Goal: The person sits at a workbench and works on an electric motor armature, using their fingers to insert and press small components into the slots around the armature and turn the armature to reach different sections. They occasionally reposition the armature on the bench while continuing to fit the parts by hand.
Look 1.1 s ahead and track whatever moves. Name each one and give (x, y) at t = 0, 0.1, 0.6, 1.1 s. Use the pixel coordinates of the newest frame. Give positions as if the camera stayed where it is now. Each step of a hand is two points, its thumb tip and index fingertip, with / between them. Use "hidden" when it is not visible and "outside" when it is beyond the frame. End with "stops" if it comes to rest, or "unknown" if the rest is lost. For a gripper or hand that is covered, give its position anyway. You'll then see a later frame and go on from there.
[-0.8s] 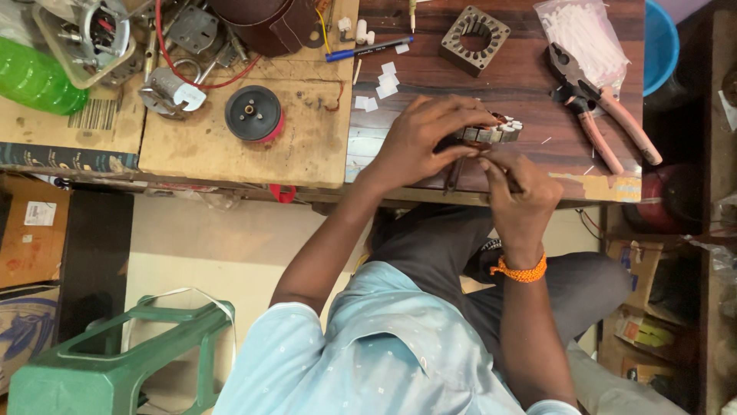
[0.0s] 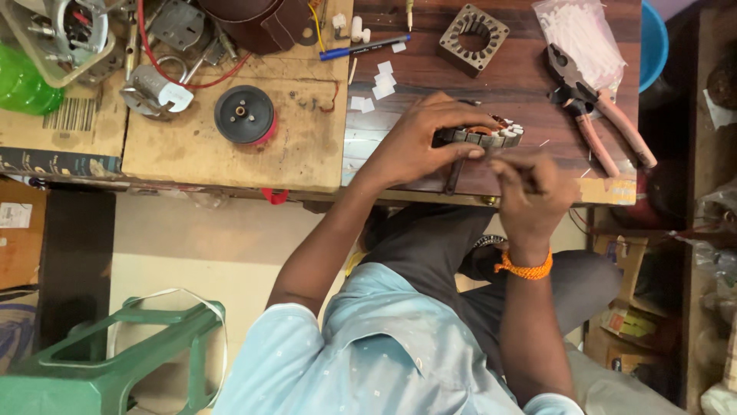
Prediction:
left hand: (479, 159)/(494, 123) (485, 159)/(499, 120) (460, 155)/(477, 144) (454, 200)/(474, 190)
right hand: (497, 153)/(506, 160) (513, 132)/(524, 146) (491, 175)/(499, 176) (486, 162)/(487, 161)

